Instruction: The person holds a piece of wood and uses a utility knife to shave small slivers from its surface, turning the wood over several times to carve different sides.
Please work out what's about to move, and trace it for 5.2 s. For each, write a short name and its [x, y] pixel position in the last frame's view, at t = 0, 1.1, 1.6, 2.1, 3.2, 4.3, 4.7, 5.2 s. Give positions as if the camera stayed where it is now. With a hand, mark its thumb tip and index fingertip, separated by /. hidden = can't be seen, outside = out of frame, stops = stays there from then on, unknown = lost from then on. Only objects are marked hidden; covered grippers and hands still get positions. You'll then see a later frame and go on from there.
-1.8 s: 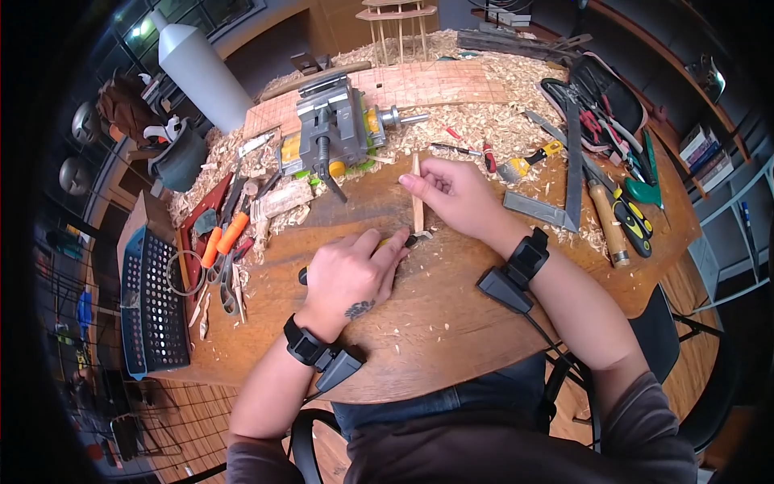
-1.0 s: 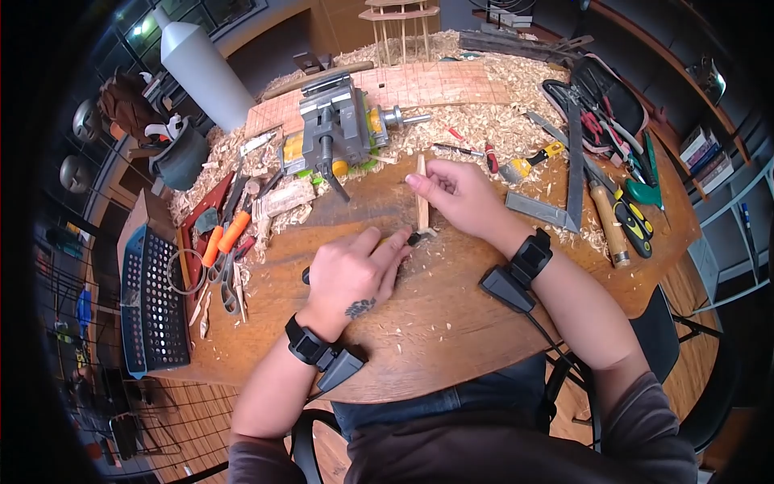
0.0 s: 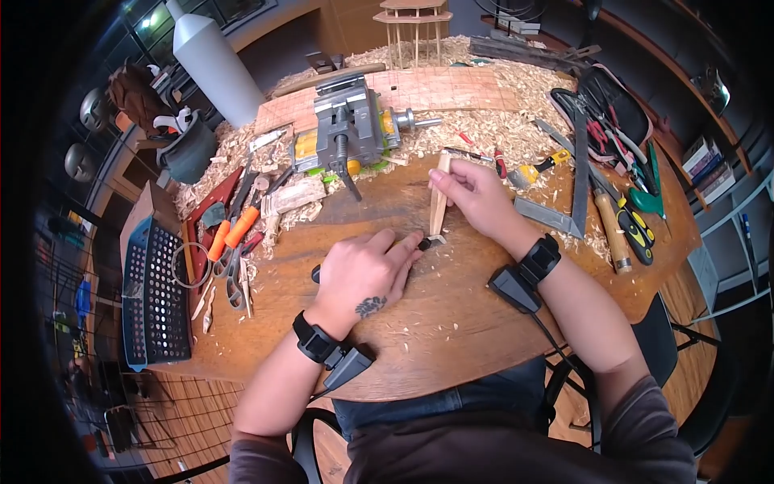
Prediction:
small light wood piece: [439, 195] [433, 276] [415, 361] [454, 182] [412, 194] [419, 199] [410, 194] [410, 194]
yellow and black utility knife: [394, 252] [361, 220] [364, 220] [365, 217] [359, 207] [376, 218] [387, 225] [387, 226]
left hand: [413, 254]/[419, 235] [370, 215]/[365, 205] [370, 215]/[367, 206] [370, 215]/[367, 203] [358, 214]/[353, 187] [389, 225]/[367, 203] [397, 236]/[379, 207] [396, 237]/[377, 207]
right hand: [429, 176]/[431, 187] [454, 275]/[440, 255] [436, 362]/[433, 353] [467, 193]/[468, 186] [419, 213]/[404, 191] [428, 183]/[413, 215] [413, 205]/[395, 204] [408, 211]/[408, 200]

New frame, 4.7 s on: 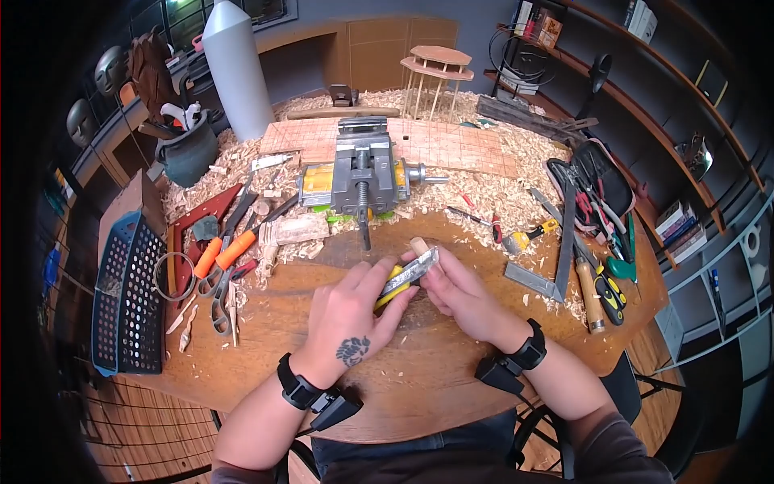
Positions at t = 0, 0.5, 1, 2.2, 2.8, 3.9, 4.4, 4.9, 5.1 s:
small light wood piece: [423, 252] [424, 252] [438, 264] [425, 253] [439, 269] [422, 258] [437, 274] [425, 253] [424, 254]
right hand: [428, 264]/[404, 259] [421, 269]/[419, 256] [422, 266]/[430, 267] [425, 268]/[417, 260] [419, 268]/[424, 272] [421, 272]/[405, 273] [415, 272]/[403, 277] [423, 267]/[413, 274] [424, 267]/[413, 269]

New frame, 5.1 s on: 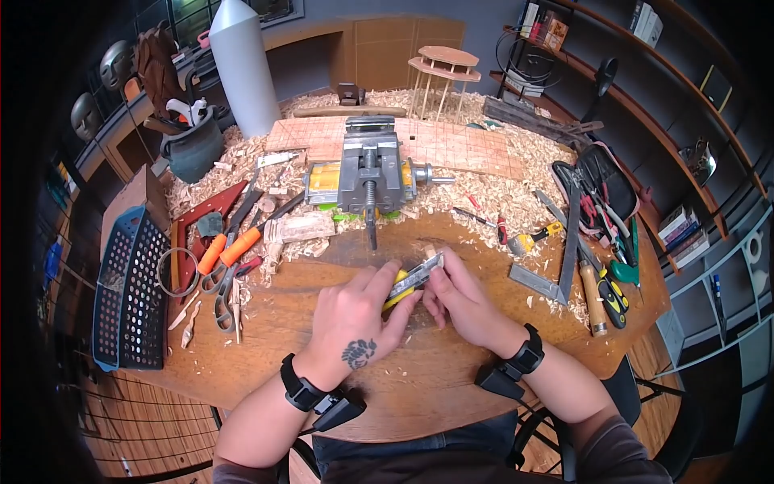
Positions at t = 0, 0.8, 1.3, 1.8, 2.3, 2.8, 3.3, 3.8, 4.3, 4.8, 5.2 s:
small light wood piece: [431, 254] [427, 258] [430, 258] [443, 268] [429, 257] [432, 260] [440, 276] [429, 255] [431, 255] [443, 269] [429, 254]
right hand: [430, 267]/[419, 269] [425, 275]/[411, 271] [419, 275]/[411, 271] [420, 273]/[408, 274] [429, 270]/[414, 276] [424, 271]/[414, 284] [423, 275]/[415, 293] [429, 271]/[412, 273] [421, 273]/[418, 277] [425, 271]/[419, 274] [430, 270]/[414, 271]

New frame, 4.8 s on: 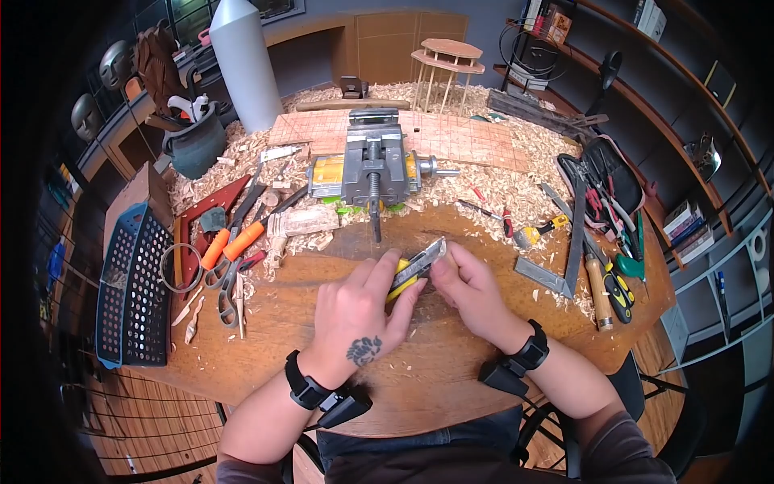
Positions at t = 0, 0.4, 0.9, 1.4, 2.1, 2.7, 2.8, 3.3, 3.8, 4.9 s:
small light wood piece: [449, 261] [434, 246] [437, 249] [452, 265] [433, 246] [442, 255] [439, 252] [435, 251] [448, 261] [438, 256]
right hand: [430, 263]/[424, 267] [435, 263]/[419, 264] [426, 266]/[425, 264] [424, 266]/[425, 263] [433, 263]/[424, 269] [433, 262]/[430, 280] [435, 261]/[427, 279] [433, 262]/[420, 276] [430, 263]/[421, 280] [431, 267]/[428, 291]

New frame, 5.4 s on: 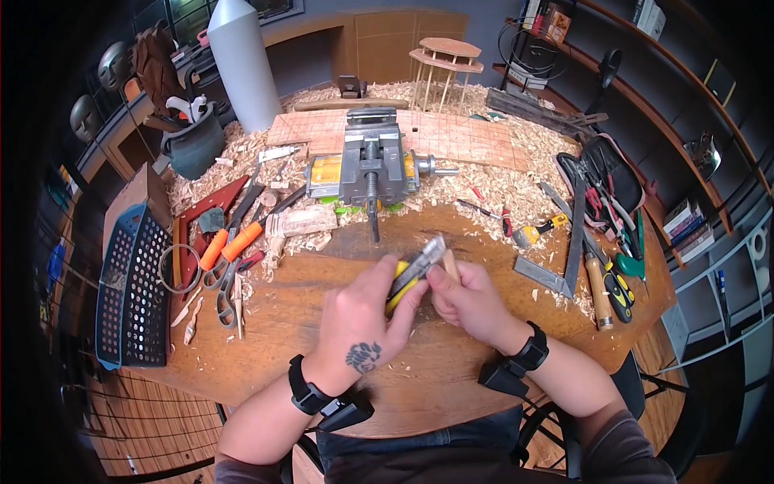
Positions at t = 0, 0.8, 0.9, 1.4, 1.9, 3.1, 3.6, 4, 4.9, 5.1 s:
small light wood piece: [450, 265] [433, 252] [433, 248] [432, 251] [444, 263] [434, 249] [449, 268] [451, 268] [440, 257] [432, 251]
right hand: [430, 267]/[430, 294] [440, 259]/[418, 266] [439, 259]/[416, 264] [431, 266]/[415, 264] [425, 266]/[416, 268] [431, 267]/[424, 271] [425, 263]/[420, 269] [425, 262]/[424, 273] [442, 258]/[418, 254] [438, 261]/[413, 253]

